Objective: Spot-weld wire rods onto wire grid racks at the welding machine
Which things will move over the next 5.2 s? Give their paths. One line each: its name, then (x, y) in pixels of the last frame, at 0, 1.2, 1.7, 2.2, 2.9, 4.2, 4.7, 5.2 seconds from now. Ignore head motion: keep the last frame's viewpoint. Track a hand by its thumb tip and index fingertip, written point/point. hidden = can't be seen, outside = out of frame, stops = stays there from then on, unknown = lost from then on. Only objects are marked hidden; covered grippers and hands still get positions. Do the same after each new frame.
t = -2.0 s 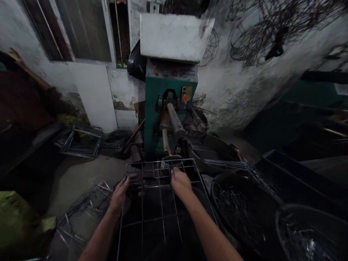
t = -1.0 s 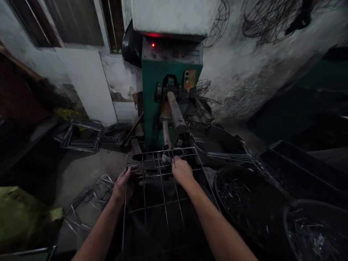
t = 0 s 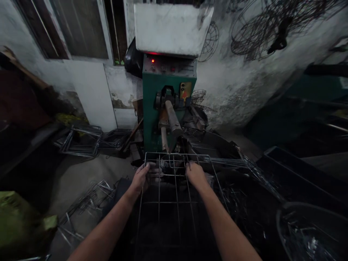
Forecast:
wire grid rack: (179, 199) hidden hidden (184, 220) (173, 217) (178, 210) (180, 200) (180, 200)
small rectangular wire loop: (177, 161) hidden hidden (180, 175) (169, 174) (172, 168) (174, 162) (174, 162)
right hand: (188, 164)/(186, 166) (252, 209)/(248, 203) outside (295, 221)/(288, 216) (174, 173)/(172, 172) (178, 169)/(174, 166) (179, 160)/(175, 159) (180, 160)/(176, 159)

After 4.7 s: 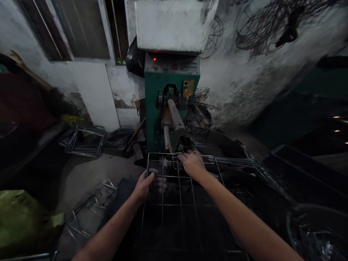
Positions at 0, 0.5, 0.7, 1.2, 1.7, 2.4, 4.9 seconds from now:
wire grid rack: (184, 201) (184, 201) (184, 199) (183, 193) (185, 194) (178, 198) (171, 206)
small rectangular wire loop: (177, 162) (177, 162) (177, 160) (177, 156) (178, 158) (175, 159) (168, 165)
left hand: (156, 173)/(154, 172) (155, 173)/(155, 173) (156, 171)/(155, 170) (156, 166)/(156, 166) (157, 168)/(156, 167) (151, 173)/(149, 170) (139, 187)/(141, 183)
right hand: (182, 160)/(179, 158) (183, 160)/(179, 159) (183, 159)/(179, 157) (182, 155)/(178, 154) (181, 155)/(178, 155) (197, 157)/(194, 153) unknown

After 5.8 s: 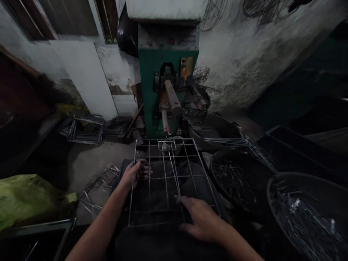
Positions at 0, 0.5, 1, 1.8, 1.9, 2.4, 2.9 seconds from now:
wire grid rack: (169, 178) (171, 178) (172, 176) (174, 159) (174, 158) (175, 158) (169, 143)
small rectangular wire loop: (167, 145) (168, 145) (168, 142) (168, 128) (168, 128) (169, 128) (162, 117)
long narrow wire rod: (175, 175) (174, 172) (174, 170) (174, 155) (174, 154) (176, 154) (174, 140)
left hand: (143, 162)/(145, 161) (143, 162)/(145, 161) (143, 160)/(145, 160) (146, 147)/(147, 147) (147, 146)/(148, 146) (147, 146)/(148, 146) (143, 135)/(145, 135)
right hand: (183, 228)/(176, 197) (184, 226)/(173, 204) (186, 227)/(175, 206) (186, 198)/(176, 182) (186, 196)/(176, 181) (188, 195)/(177, 179) (189, 166)/(190, 160)

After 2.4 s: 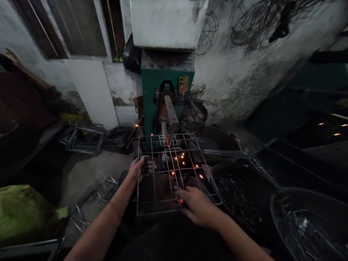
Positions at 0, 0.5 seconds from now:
wire grid rack: (174, 170) (169, 155)
small rectangular wire loop: (168, 140) (162, 129)
long narrow wire rod: (175, 166) (174, 152)
left hand: (146, 157)/(148, 158) (143, 146)/(145, 146)
right hand: (187, 212)/(176, 193) (189, 180)/(189, 173)

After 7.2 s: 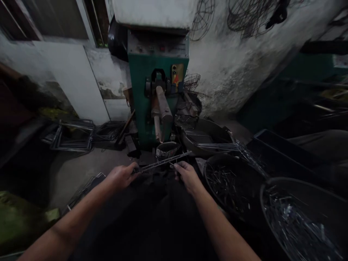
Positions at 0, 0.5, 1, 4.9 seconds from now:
wire grid rack: (162, 162) (158, 159) (155, 156) hidden
small metal clip: (172, 165) (169, 157) (164, 150) hidden
left hand: (137, 172)/(136, 168) (135, 169)/(133, 168) (134, 164)/(133, 163) unknown
right hand: (176, 164)/(176, 167) (168, 156)/(170, 158) (163, 149)/(165, 152) unknown

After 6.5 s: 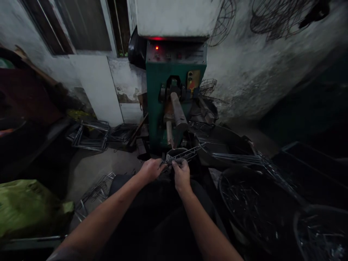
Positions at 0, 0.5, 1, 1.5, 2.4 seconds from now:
wire grid rack: (184, 156) (185, 155) (182, 151) (179, 151) (183, 150)
small metal clip: (173, 162) (176, 159) (175, 154) (173, 152) hidden
left hand: (165, 164)/(161, 168) (167, 164)/(163, 167) (167, 159)/(163, 163) (166, 157)/(162, 162) (172, 153)/(167, 158)
right hand: (173, 160)/(176, 161) (175, 159)/(178, 160) (174, 154)/(178, 155) (172, 152)/(177, 152) (178, 160)/(181, 160)

